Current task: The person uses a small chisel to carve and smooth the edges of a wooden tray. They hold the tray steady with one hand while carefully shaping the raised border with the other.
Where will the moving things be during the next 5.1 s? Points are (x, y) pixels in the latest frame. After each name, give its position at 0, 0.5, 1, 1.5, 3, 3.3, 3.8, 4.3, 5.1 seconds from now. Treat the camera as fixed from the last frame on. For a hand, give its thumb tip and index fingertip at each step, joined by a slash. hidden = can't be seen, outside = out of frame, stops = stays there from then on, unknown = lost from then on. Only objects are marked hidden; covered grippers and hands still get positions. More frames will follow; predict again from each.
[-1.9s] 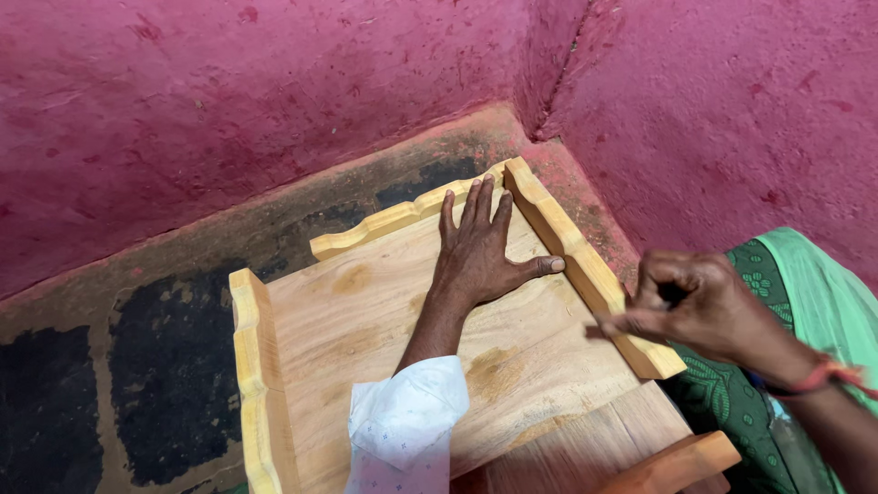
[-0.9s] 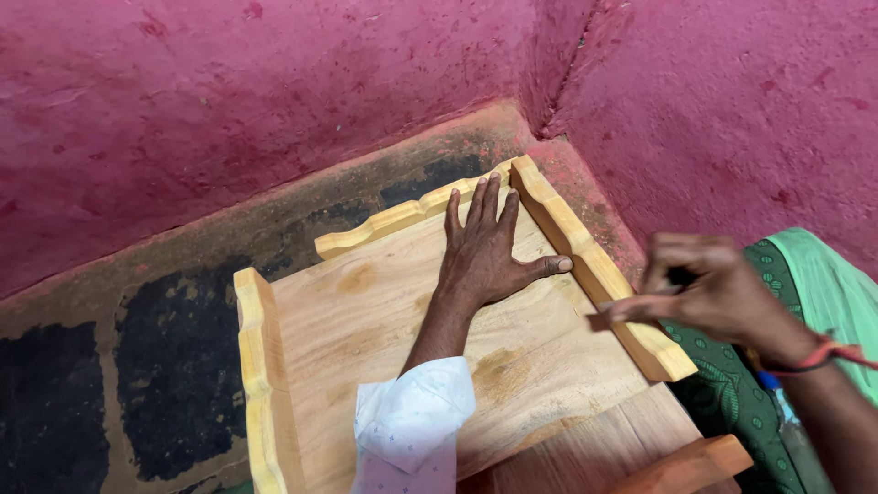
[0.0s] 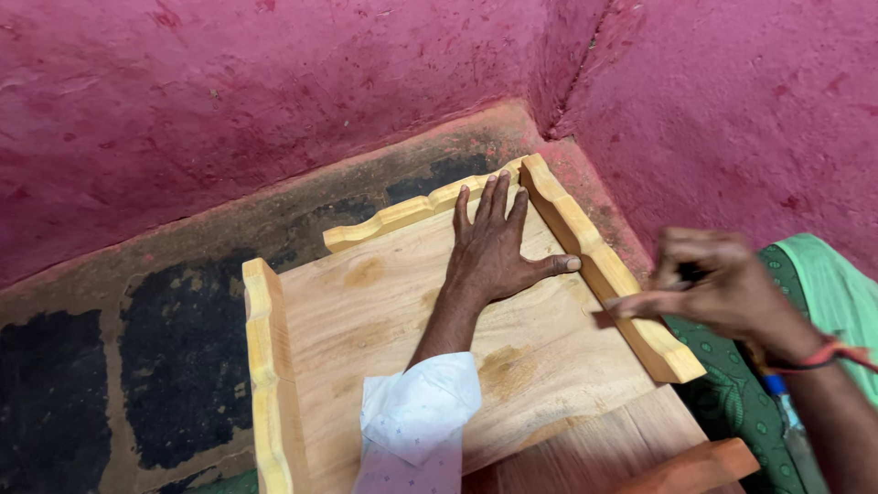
small folded strip of brown sandpaper: (610, 317) (591, 322) (617, 306) (600, 317) (620, 318) (618, 323) (603, 340) (607, 339) (617, 327)
right hand: (617, 307)/(654, 298) (619, 308)/(660, 298) (620, 296)/(653, 293) (616, 308)/(644, 300) (624, 311)/(672, 306) (624, 321)/(666, 312) (620, 332)/(664, 320) (618, 331)/(668, 314) (630, 323)/(691, 307)

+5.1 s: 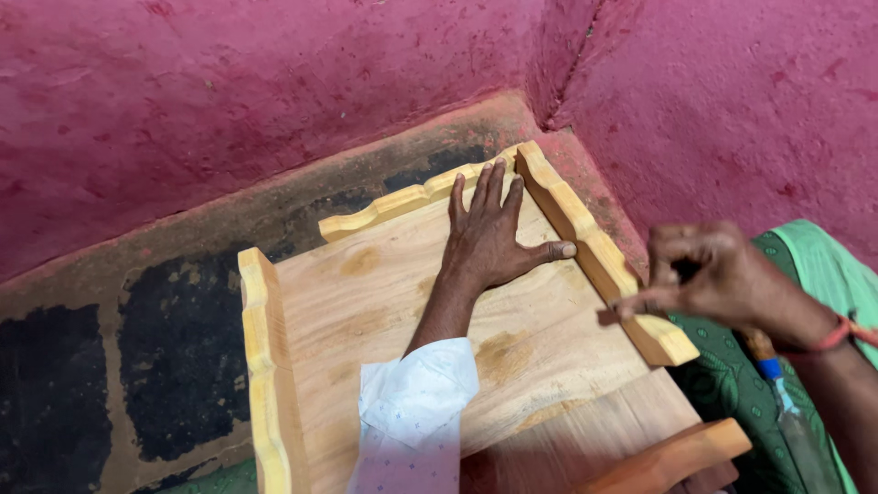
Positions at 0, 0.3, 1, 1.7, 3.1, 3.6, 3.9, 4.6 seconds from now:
small folded strip of brown sandpaper: (613, 314) (598, 305) (677, 225) (632, 327) (496, 104) (47, 0) (520, 172) (656, 302)
left hand: (575, 263)/(515, 181) (576, 261)/(514, 178) (577, 224)/(553, 176) (601, 357)/(639, 318) (461, 137)/(485, 108) outside (508, 183)/(522, 171) (598, 331)/(667, 289)
right hand: (626, 310)/(687, 293) (617, 294)/(673, 287) (706, 214)/(704, 218) (680, 243)/(640, 245) (369, 479)/(410, 450) outside/(569, 485) (655, 191)/(618, 197) (613, 178)/(568, 195)

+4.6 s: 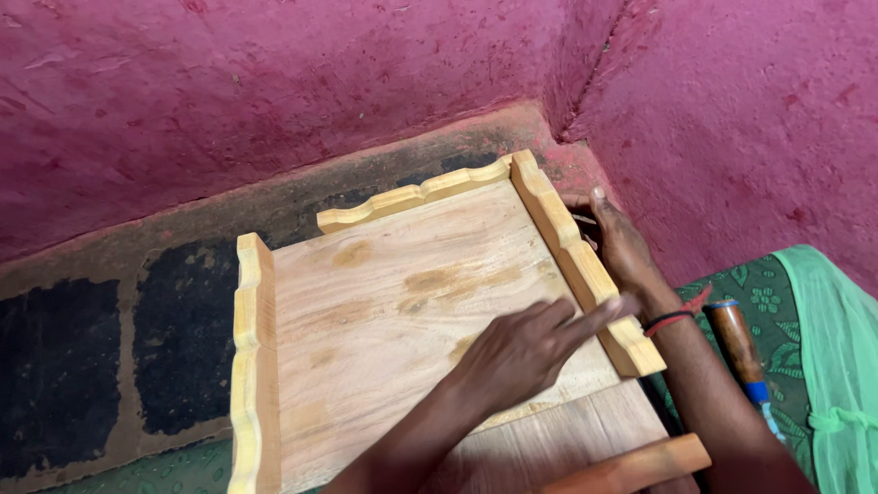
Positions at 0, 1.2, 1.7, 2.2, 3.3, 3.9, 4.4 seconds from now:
small folded strip of brown sandpaper: (620, 307) (597, 299) (609, 320) (598, 286) (595, 309) (608, 293) (604, 307)
left hand: (564, 333)/(629, 294) (584, 306)/(573, 308) (609, 310)/(579, 324) (594, 294)/(572, 303) (603, 311)/(595, 299) (602, 306)/(593, 303) (600, 313)/(590, 307)
right hand: (596, 188)/(555, 202) (567, 179)/(551, 194) (571, 181)/(554, 189) (575, 185)/(560, 200) (575, 183)/(561, 200) (572, 183)/(562, 201) (570, 190)/(564, 208)

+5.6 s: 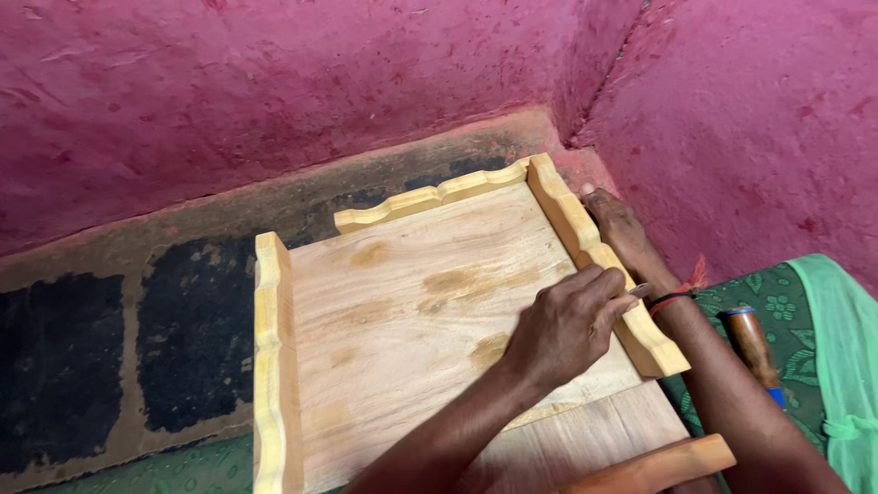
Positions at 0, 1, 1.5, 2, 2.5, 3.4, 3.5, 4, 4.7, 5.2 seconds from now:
small folded strip of brown sandpaper: (637, 292) (639, 298) (642, 294) (629, 302) (658, 300) (638, 312) (634, 303) (662, 293) (643, 290) (661, 284)
left hand: (630, 311)/(608, 310) (635, 313)/(612, 314) (636, 302)/(612, 307) (636, 305)/(606, 309) (653, 306)/(626, 301) (637, 314)/(605, 315) (638, 309)/(607, 306) (657, 303)/(628, 301) (642, 295)/(602, 298) (660, 296)/(621, 294)
right hand: (593, 198)/(582, 213) (590, 200)/(579, 210) (598, 193)/(580, 204) (597, 192)/(579, 205) (590, 208)/(577, 212) (603, 199)/(585, 209) (601, 200)/(587, 211) (581, 221)/(577, 192) (595, 196)/(577, 211) (589, 202)/(574, 205)

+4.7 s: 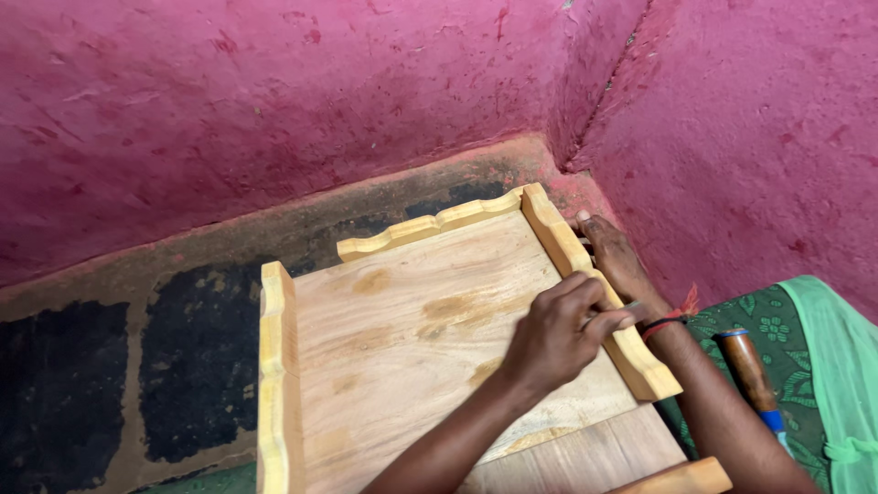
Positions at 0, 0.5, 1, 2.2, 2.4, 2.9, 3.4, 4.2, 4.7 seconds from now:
small folded strip of brown sandpaper: (632, 314) (649, 309) (610, 351) (619, 344) (653, 336) (635, 357) (632, 352) (648, 344) (641, 338)
left hand: (632, 319)/(594, 322) (648, 321)/(612, 318) (623, 349)/(593, 354) (621, 350)/(590, 351) (647, 347)/(615, 346) (640, 362)/(612, 364) (637, 356)/(606, 363) (648, 358)/(613, 370) (647, 352)/(619, 356)

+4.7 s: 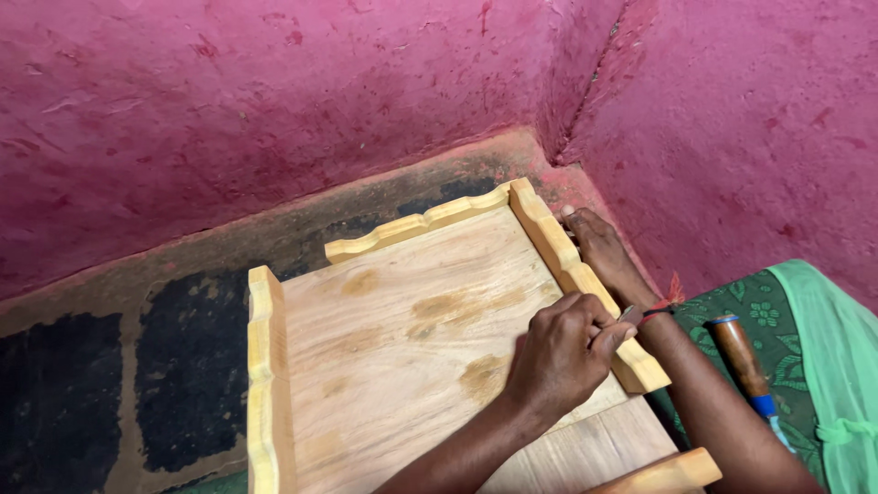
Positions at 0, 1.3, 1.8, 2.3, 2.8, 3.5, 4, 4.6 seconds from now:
small folded strip of brown sandpaper: (628, 318) (638, 344) (653, 336) (627, 311) (628, 308) (636, 342) (635, 348) (615, 257)
left hand: (634, 332)/(608, 338) (647, 350)/(615, 363) (657, 344)/(631, 353) (634, 316)/(607, 332) (637, 318)/(608, 332) (641, 355)/(617, 368) (642, 361)/(615, 372) (616, 266)/(604, 257)
right hand: (571, 213)/(561, 227) (577, 213)/(567, 215) (580, 206)/(567, 222) (580, 204)/(564, 218) (579, 205)/(566, 218) (582, 203)/(569, 220) (580, 205)/(567, 220) (635, 237)/(612, 219)

